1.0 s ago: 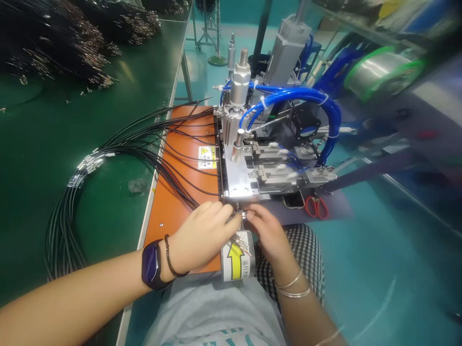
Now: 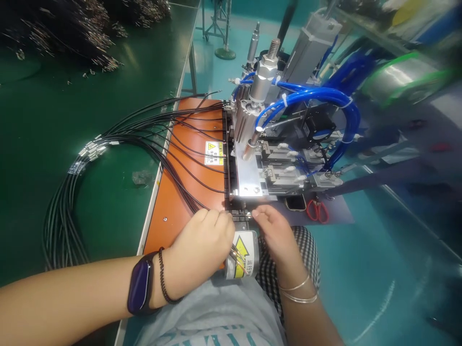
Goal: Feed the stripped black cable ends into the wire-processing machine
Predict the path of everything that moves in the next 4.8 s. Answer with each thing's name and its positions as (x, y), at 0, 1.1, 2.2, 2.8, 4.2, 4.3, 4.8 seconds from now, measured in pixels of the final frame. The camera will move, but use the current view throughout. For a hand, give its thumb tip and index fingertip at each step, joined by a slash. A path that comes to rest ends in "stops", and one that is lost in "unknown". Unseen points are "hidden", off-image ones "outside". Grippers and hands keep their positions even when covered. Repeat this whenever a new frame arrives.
bundle of black cables with white labels: (101, 144) (87, 142) (93, 143) (92, 143) (109, 143) stops
left hand: (223, 230)/(228, 224) (215, 223)/(222, 225) (228, 228)/(231, 230) (223, 228)/(225, 233) (229, 224)/(245, 218) (231, 222)/(244, 217) (230, 223)/(248, 215)
right hand: (253, 211)/(254, 216) (251, 237)/(241, 230) (248, 237)/(245, 239) (256, 230)/(253, 231) (255, 215)/(253, 219) stops

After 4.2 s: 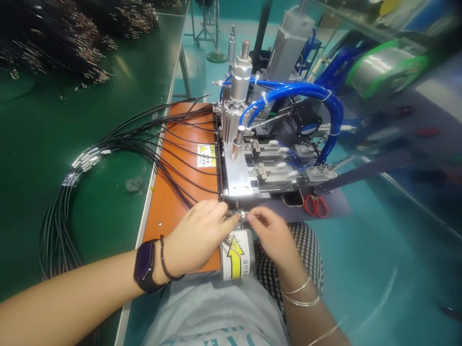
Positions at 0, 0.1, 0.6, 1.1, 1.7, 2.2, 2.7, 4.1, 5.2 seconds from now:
bundle of black cables with white labels: (96, 153) (96, 153) (96, 153) (99, 154) (89, 156) (87, 155) stops
left hand: (223, 224)/(239, 217) (224, 223)/(238, 217) (223, 223)/(242, 215) (225, 224)/(242, 217) (223, 224)/(232, 219) (216, 229)/(221, 227) (206, 230)/(220, 227) (229, 233)/(230, 227) (229, 234)/(226, 234)
right hand: (248, 214)/(247, 218) (248, 214)/(247, 219) (248, 214)/(248, 217) (249, 211)/(248, 215) (249, 210)/(247, 208) (247, 213)/(247, 213) (251, 223)/(247, 214) (249, 229)/(245, 228) (248, 229)/(244, 236)

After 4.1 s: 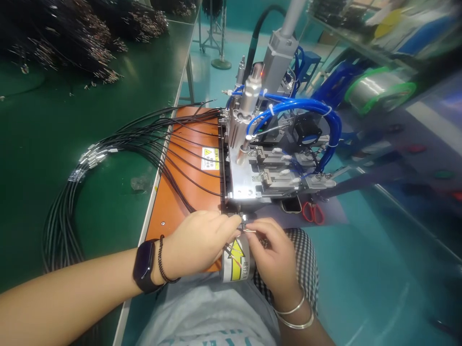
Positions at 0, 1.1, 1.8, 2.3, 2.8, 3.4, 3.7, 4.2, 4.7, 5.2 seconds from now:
bundle of black cables with white labels: (100, 151) (102, 153) (101, 153) (103, 153) (111, 153) (118, 153) stops
left hand: (232, 235)/(233, 229) (232, 236)/(228, 235) (230, 241)/(234, 235) (227, 227)/(241, 221) (222, 224)/(239, 219) (226, 227)/(244, 218) stops
right hand: (251, 231)/(247, 230) (250, 231)/(246, 238) (247, 232)/(241, 231) (250, 221)/(248, 227) (249, 218)/(250, 224) (251, 218)/(249, 220) (252, 217)/(249, 220) (251, 215)/(249, 219) (251, 215)/(249, 218) (250, 215)/(246, 215)

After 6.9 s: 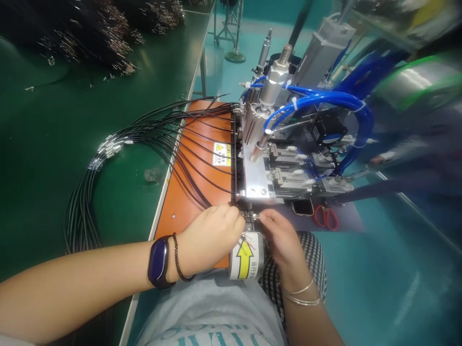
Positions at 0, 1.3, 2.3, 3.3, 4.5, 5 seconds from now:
bundle of black cables with white labels: (118, 142) (120, 143) (105, 139) (108, 140) (110, 139) (114, 140)
left hand: (231, 226)/(235, 225) (226, 227)/(232, 220) (219, 228)/(228, 228) (238, 232)/(235, 235) (240, 233)/(237, 238) (234, 224)/(252, 217)
right hand: (259, 214)/(260, 218) (260, 213)/(261, 225) (258, 236)/(252, 237) (264, 233)/(261, 227) (254, 227)/(249, 232) (259, 217)/(257, 225)

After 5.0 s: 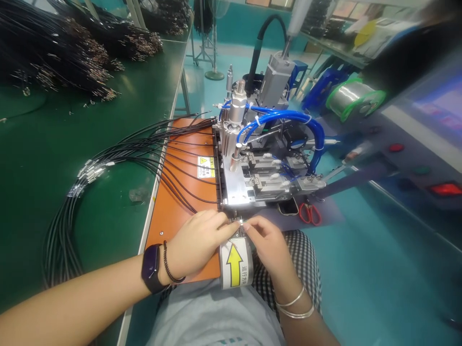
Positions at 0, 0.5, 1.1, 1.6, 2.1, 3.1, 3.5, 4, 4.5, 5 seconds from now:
bundle of black cables with white labels: (98, 166) (106, 166) (109, 166) (115, 167) (108, 167) (95, 166) (85, 168) stops
left hand: (223, 233)/(239, 224) (225, 230)/(239, 223) (223, 231)/(238, 225) (221, 231)/(242, 223) (228, 231)/(235, 225) (215, 241)/(221, 236) (211, 242)/(218, 240) (223, 239)/(230, 233) (226, 236)/(226, 237) (229, 241)/(228, 244)
right hand: (245, 223)/(245, 231) (247, 222)/(246, 225) (249, 219)/(246, 222) (246, 219)/(246, 225) (247, 221)/(241, 217) (249, 224)/(244, 224) (239, 256)/(228, 247) (246, 237)/(241, 236) (239, 242)/(235, 242) (241, 237)/(235, 240)

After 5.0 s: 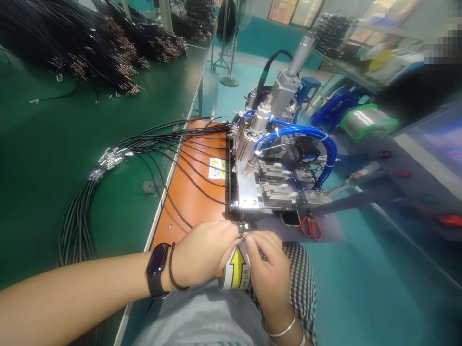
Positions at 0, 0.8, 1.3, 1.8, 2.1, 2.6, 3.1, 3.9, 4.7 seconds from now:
bundle of black cables with white labels: (117, 154) (120, 155) (126, 155) (129, 156) (128, 156) (135, 156) (146, 156) (151, 159) (157, 160)
left hand: (235, 242)/(233, 244) (230, 228)/(245, 226) (227, 233)/(246, 227) (225, 240)/(246, 226) (227, 239)/(246, 226) (231, 235)/(248, 225) (226, 233)/(247, 226) (226, 231)/(246, 224) (228, 234)/(247, 224)
right hand: (248, 239)/(241, 241) (251, 227)/(250, 234) (252, 227)/(252, 232) (253, 224)/(250, 228) (254, 224)/(252, 227) (255, 226)/(252, 230) (253, 227)/(252, 232) (253, 221)/(250, 224) (255, 222)/(252, 230)

